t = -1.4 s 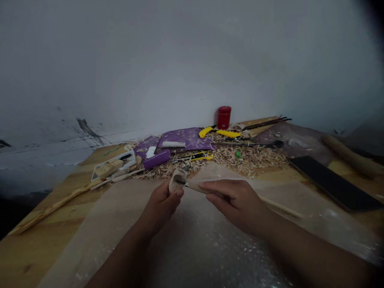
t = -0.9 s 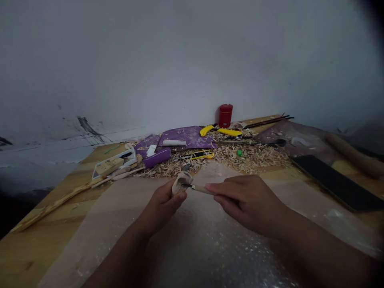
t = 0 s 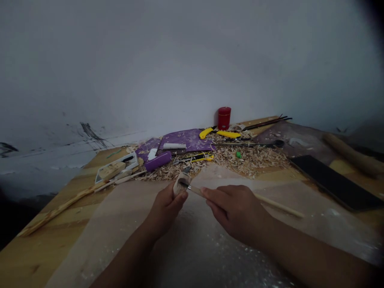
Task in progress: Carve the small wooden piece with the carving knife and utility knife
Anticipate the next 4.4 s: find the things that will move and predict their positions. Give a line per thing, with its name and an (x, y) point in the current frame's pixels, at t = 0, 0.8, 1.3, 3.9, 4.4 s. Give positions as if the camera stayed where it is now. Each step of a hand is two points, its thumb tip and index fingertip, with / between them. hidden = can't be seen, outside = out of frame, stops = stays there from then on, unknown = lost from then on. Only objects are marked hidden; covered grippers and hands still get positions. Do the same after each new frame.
left hand: (186, 192)/(182, 197) (183, 189)/(179, 194) (183, 192)/(179, 195) (187, 192)/(186, 192) (185, 187)/(184, 188)

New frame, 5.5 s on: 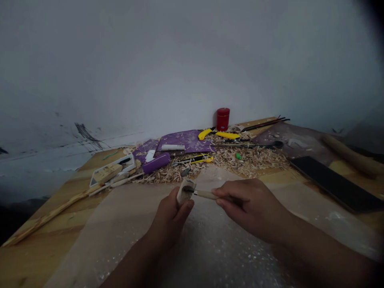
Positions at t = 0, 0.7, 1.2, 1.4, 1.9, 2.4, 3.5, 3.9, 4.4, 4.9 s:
small carved wooden piece: (185, 191) (178, 186) (178, 187) (179, 188) (184, 192) (181, 189) (180, 190) (183, 192) (180, 190) (180, 190)
wooden-handled carving knife: (209, 195) (198, 199) (202, 196) (203, 193) (208, 195) (203, 198) (204, 196) (207, 196) (200, 200) (194, 198)
left hand: (192, 200)/(190, 201) (186, 195)/(184, 191) (190, 194)/(185, 196) (189, 196)/(184, 199) (193, 205)/(188, 205) (190, 199)/(189, 195) (190, 202)/(184, 203) (191, 204)/(190, 204) (188, 200)/(187, 197) unknown
right hand: (221, 201)/(216, 204) (209, 211)/(201, 202) (208, 200)/(202, 197) (212, 199)/(203, 195) (220, 201)/(213, 202) (214, 206)/(206, 206) (215, 202)/(205, 198) (219, 202)/(212, 204) (210, 210)/(202, 210) (203, 211)/(194, 203)

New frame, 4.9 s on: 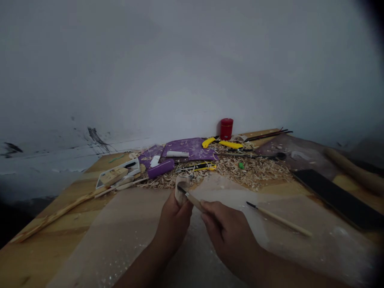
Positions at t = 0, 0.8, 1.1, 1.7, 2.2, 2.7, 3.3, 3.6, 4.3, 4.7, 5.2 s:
wooden-handled carving knife: (197, 204) (209, 202) (209, 202) (201, 204) (205, 196) (207, 202) (202, 203) (197, 201) (204, 201) (204, 204) (199, 203)
right hand: (206, 217)/(197, 208) (221, 210)/(206, 203) (220, 209)/(208, 205) (214, 221)/(202, 206) (217, 208)/(207, 197) (220, 212)/(207, 203) (216, 219)/(204, 206) (210, 218)/(200, 204) (216, 212)/(205, 202) (216, 218)/(206, 207) (211, 221)/(203, 208)

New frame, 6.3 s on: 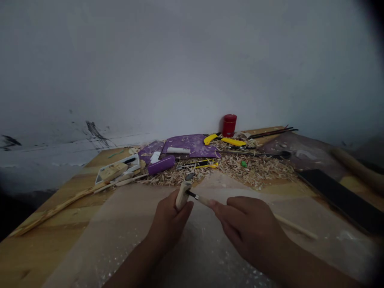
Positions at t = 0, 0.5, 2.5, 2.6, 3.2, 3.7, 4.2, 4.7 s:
small carved wooden piece: (183, 194) (182, 195) (182, 194) (181, 194) (180, 193) (178, 187) (176, 184) (180, 197)
wooden-handled carving knife: (208, 202) (206, 203) (202, 206) (200, 203) (208, 201) (219, 182) (241, 228) (253, 231)
left hand: (190, 202)/(187, 206) (193, 206)/(189, 207) (194, 201)/(187, 206) (194, 200)/(188, 207) (185, 197)/(182, 201) (186, 193)/(183, 198) (184, 190)/(182, 192) (186, 206)/(186, 199)
right hand: (223, 215)/(210, 206) (220, 215)/(212, 210) (213, 221)/(204, 211) (212, 218)/(204, 209) (219, 209)/(210, 199) (221, 185)/(220, 183) (250, 237)/(249, 235) (265, 244)/(253, 227)

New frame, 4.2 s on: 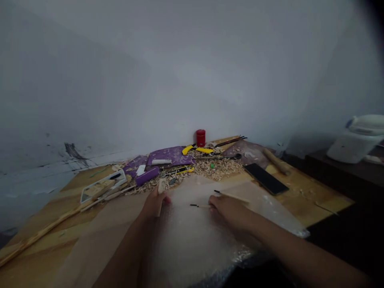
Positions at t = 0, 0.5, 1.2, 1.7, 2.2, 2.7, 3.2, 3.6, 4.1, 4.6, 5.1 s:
small carved wooden piece: (161, 188) (165, 195) (161, 239) (158, 238) (155, 198) (159, 203) (157, 201) (156, 199) (161, 203) (160, 201) (158, 198)
wooden-handled carving knife: (207, 207) (216, 209) (197, 242) (183, 235) (173, 196) (174, 202) (171, 201) (174, 198) (175, 201) (173, 203) (175, 198)
left hand: (168, 191)/(167, 193) (170, 199)/(170, 196) (170, 245)/(172, 239) (167, 244)/(166, 250) (162, 203)/(159, 208) (163, 207)/(164, 208) unknown
right hand: (212, 211)/(212, 210) (222, 214)/(216, 206) (208, 248)/(193, 234) (196, 240)/(184, 238) (181, 199)/(172, 199) (181, 204)/(173, 203) (181, 206)/(172, 201) (182, 200)/(173, 197) (184, 203)/(173, 202) (182, 209)/(172, 204) (182, 202)/(173, 198)

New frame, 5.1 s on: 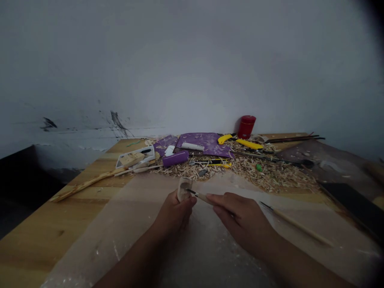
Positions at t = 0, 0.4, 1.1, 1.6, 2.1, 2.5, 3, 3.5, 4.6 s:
small carved wooden piece: (184, 190) (191, 197) (183, 193) (185, 194) (187, 194) (183, 191) (182, 189) (186, 192) (183, 187)
wooden-handled carving knife: (207, 199) (211, 203) (200, 202) (209, 201) (206, 203) (200, 201) (207, 195) (203, 202) (208, 195)
left hand: (197, 197)/(189, 204) (200, 208)/(194, 210) (198, 199)/(190, 208) (194, 202)/(188, 206) (191, 202)/(191, 202) (190, 200)/(188, 201) (188, 194)/(185, 198) (190, 199)/(190, 198) (189, 194)/(185, 198)
right hand: (217, 208)/(205, 198) (221, 210)/(207, 204) (210, 216)/(200, 202) (222, 208)/(207, 199) (218, 214)/(203, 202) (212, 218)/(199, 203) (217, 206)/(205, 196) (216, 217)/(203, 203) (219, 204)/(206, 196)

